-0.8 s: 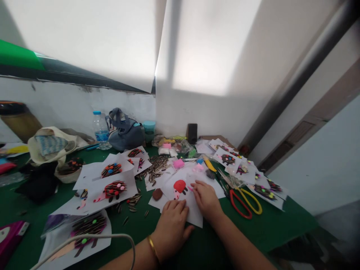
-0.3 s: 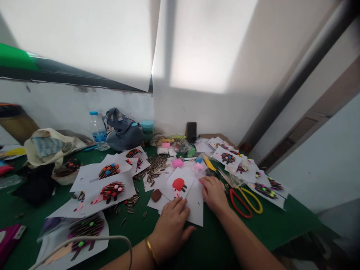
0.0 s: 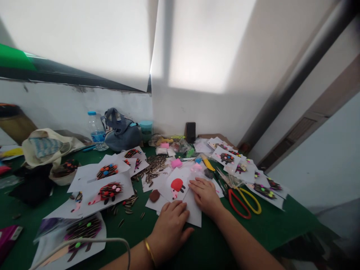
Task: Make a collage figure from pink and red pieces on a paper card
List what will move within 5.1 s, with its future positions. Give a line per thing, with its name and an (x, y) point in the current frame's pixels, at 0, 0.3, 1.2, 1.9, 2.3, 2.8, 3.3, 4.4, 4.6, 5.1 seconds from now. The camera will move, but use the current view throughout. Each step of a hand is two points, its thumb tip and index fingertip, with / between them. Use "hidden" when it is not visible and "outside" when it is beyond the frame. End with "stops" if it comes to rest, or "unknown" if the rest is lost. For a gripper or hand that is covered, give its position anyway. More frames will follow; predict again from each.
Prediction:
striped sunflower seed: hidden hidden hidden (186, 198) (187, 192) (186, 194) (186, 196) (189, 188) (187, 190) (186, 191)
left hand: (192, 231)/(192, 214) (192, 230)/(192, 215) (152, 182)/(149, 183) (182, 198)/(185, 201) (183, 206)/(186, 199) (193, 229)/(194, 212) stops
right hand: (196, 192)/(188, 185) (193, 194)/(186, 189) (192, 195)/(186, 192) (184, 200)/(180, 199) (189, 194)/(189, 195) (189, 195)/(190, 198) (189, 196)/(189, 199) (192, 190)/(193, 193) (191, 191)/(191, 194) (191, 192)/(190, 194)

